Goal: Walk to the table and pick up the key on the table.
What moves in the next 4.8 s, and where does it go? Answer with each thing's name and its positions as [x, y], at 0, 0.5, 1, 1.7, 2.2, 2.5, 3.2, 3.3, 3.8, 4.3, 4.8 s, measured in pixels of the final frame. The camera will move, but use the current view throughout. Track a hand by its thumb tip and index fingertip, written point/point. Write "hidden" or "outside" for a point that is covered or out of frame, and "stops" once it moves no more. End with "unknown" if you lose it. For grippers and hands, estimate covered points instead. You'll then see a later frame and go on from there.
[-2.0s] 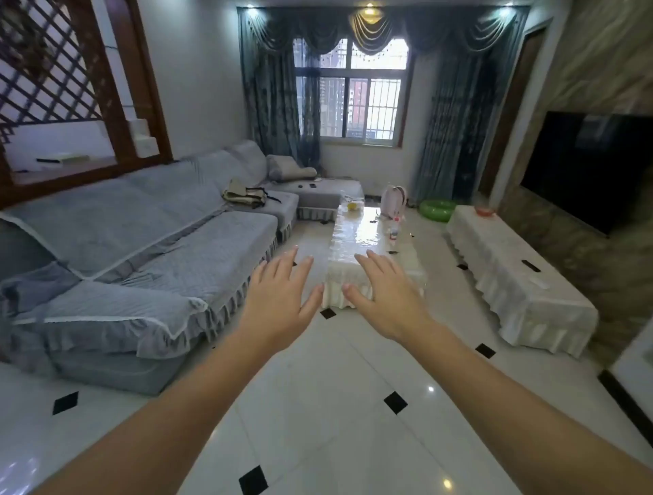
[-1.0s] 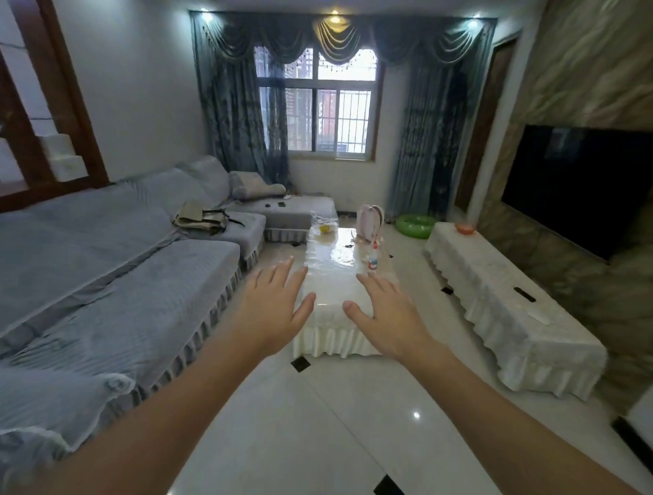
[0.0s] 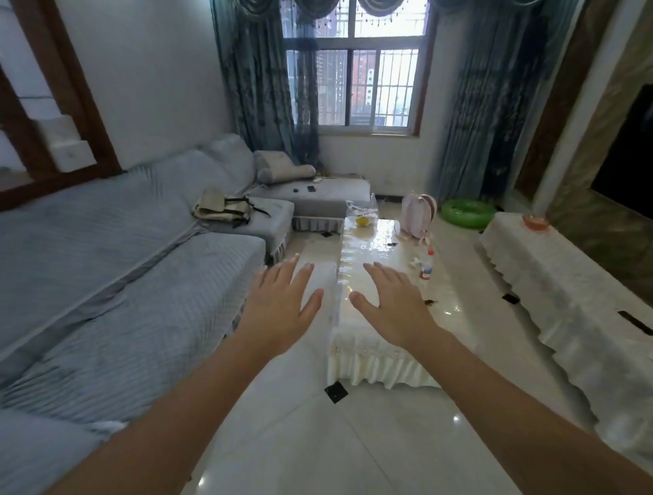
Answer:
left hand: [318, 289]/[308, 263] [294, 233]/[285, 220] [288, 204]/[285, 196] [334, 193]/[333, 188] [363, 187]/[365, 182] [380, 188]/[383, 186] [406, 210]/[411, 209] [408, 211]/[412, 211] [414, 251]/[415, 252] [408, 280]/[410, 280] [407, 283]/[409, 283]
right hand: [353, 289]/[366, 261] [315, 231]/[323, 216] [306, 207]/[318, 197] [347, 199]/[356, 196] [374, 191]/[384, 189] [390, 195]/[401, 195] [416, 217]/[428, 221] [418, 220]/[429, 225] [423, 260]/[432, 265] [418, 291]/[427, 294] [416, 299]/[422, 300]

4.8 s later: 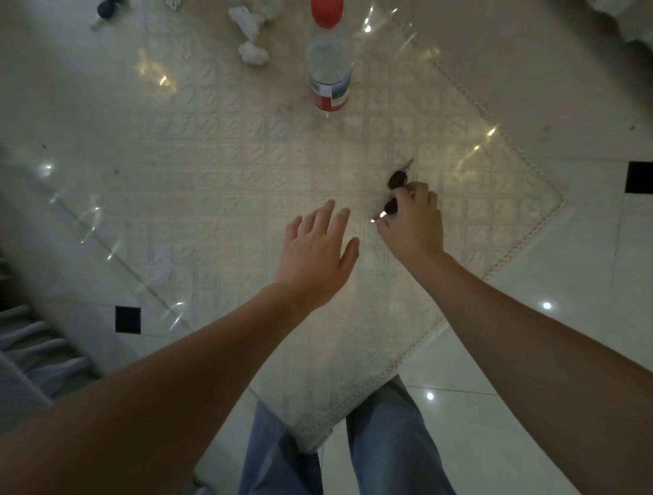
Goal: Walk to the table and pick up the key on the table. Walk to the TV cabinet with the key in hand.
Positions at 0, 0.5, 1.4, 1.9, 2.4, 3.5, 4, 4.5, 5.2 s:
bunch of black-headed keys: [395, 192] [379, 208] [344, 270] outside hidden hidden hidden hidden hidden
left hand: [355, 237]/[343, 207] [338, 248]/[328, 220] [262, 304]/[264, 257] outside unknown
right hand: [382, 217]/[394, 199] [387, 229]/[382, 199] [342, 280]/[349, 276] unknown

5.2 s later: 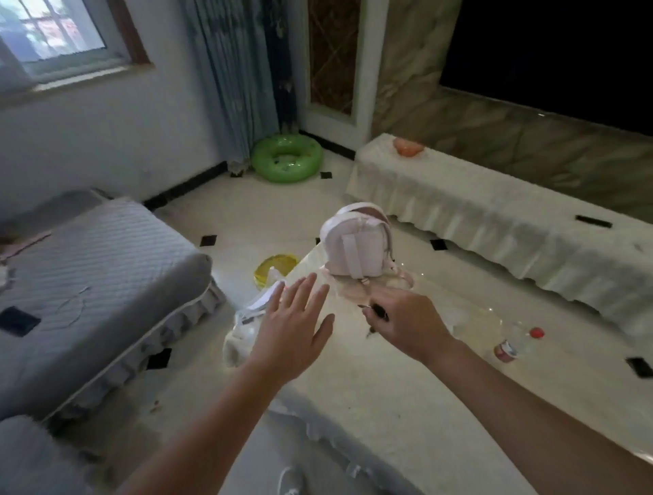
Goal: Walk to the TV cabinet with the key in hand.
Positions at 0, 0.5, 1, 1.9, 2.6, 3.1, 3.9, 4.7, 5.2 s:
bunch of black-headed keys: [377, 310] [428, 318] [419, 308] [405, 349] [393, 350] [392, 351] [390, 357] [432, 325] [460, 326]
bunch of black-headed keys: [371, 331] [371, 331] [371, 331] [371, 331] [371, 331] [375, 324] [371, 352] [405, 332] [447, 306]
left hand: [330, 314]/[323, 288] [384, 305]/[388, 280] [383, 302]/[383, 283] [381, 333]/[384, 322] [375, 340]/[385, 325] [373, 332]/[378, 325] [366, 348]/[371, 346] [399, 309]/[407, 304] [432, 301]/[448, 296]
right hand: [367, 308]/[382, 315] [419, 312]/[430, 324] [410, 302]/[422, 313] [398, 343]/[401, 351] [390, 347]/[391, 350] [391, 358]/[394, 352] [394, 363]/[392, 357] [437, 331]/[434, 320] [463, 336]/[466, 322]

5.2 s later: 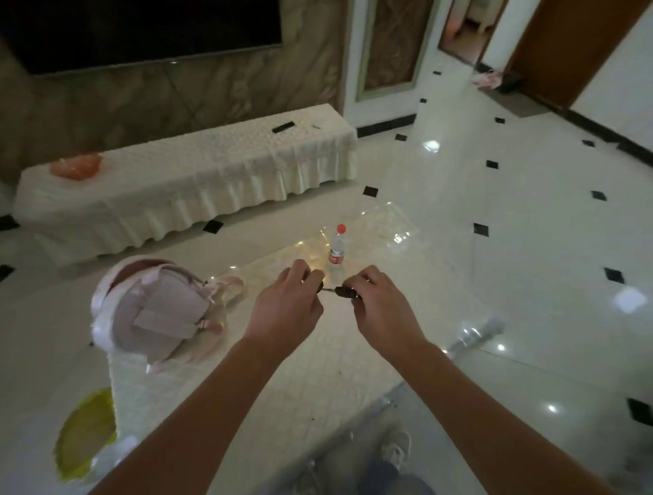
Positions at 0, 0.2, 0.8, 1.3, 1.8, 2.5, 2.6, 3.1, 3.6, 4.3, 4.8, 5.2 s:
bunch of black-headed keys: [346, 292] [389, 299] [639, 343] outside outside outside outside outside [626, 106] [529, 66] [471, 60] [425, 49]
bunch of black-headed keys: [320, 287] [368, 287] outside outside outside outside outside outside [610, 100] [516, 64] [467, 61] [418, 52]
left hand: [311, 298]/[315, 281] [356, 298]/[363, 279] [606, 344]/[611, 331] outside outside outside outside outside [591, 115]/[594, 109] [507, 75]/[506, 70] [462, 72]/[458, 68] [414, 63]/[412, 59]
right hand: [355, 296]/[345, 284] [400, 302]/[390, 290] outside/[640, 340] outside outside outside outside outside [629, 104]/[622, 103] [531, 64]/[525, 63] [472, 59]/[467, 59] [425, 49]/[421, 48]

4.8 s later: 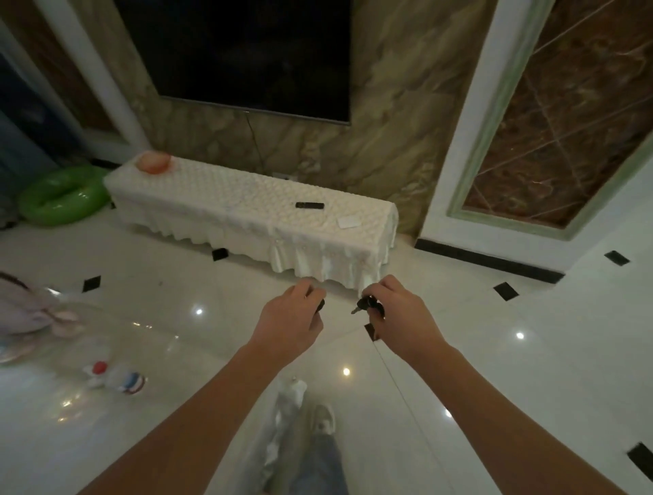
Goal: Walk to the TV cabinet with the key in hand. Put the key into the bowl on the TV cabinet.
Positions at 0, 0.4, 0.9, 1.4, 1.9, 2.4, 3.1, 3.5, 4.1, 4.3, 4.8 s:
bunch of black-headed keys: [368, 304] [339, 229] [315, 185] [257, 159] [183, 152] [128, 140] [86, 111] [82, 104] [100, 94] [102, 98] [114, 114]
bunch of black-headed keys: [320, 305] [302, 232] [282, 184] [233, 163] [159, 156] [103, 139] [62, 104] [56, 99] [75, 91] [75, 91] [99, 112]
left hand: [312, 317]/[317, 303] [296, 241]/[298, 234] [281, 193]/[282, 184] [232, 171]/[230, 165] [161, 164]/[158, 159] [105, 147]/[101, 142] [62, 109]/[61, 107] [56, 104]/[56, 101] [76, 94]/[79, 92] [75, 95]/[77, 94] [101, 116]/[104, 114]
right hand: [370, 306]/[364, 297] [337, 229]/[333, 225] [313, 184]/[310, 180] [257, 159]/[251, 155] [183, 151]/[177, 149] [126, 137]/[120, 134] [84, 109]/[77, 106] [79, 102]/[74, 100] [99, 94]/[96, 92] [101, 97]/[99, 97] [115, 116]/[115, 116]

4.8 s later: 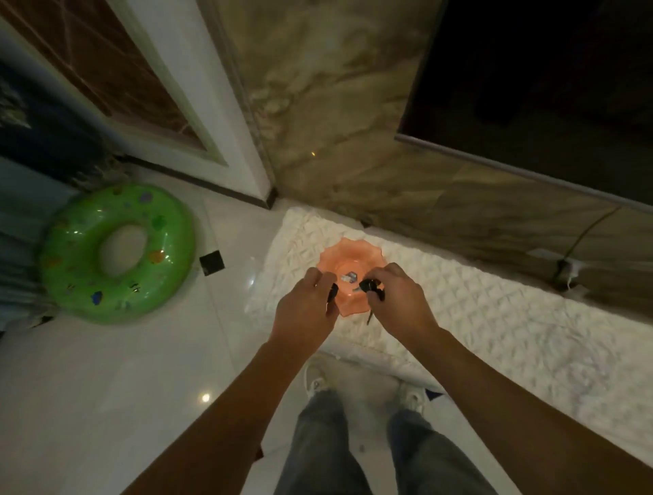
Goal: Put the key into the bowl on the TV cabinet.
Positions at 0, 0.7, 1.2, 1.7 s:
bunch of black-headed keys: [370, 286] [368, 294] [370, 291] [353, 276]
bunch of black-headed keys: [333, 292] [337, 298] [348, 298] [351, 288]
left hand: [335, 298]/[334, 281] [336, 300]/[336, 291] [347, 299]/[348, 288] [351, 299]/[344, 294]
right hand: [371, 289]/[362, 281] [368, 297]/[365, 291] [374, 296]/[370, 289] [368, 303]/[367, 297]

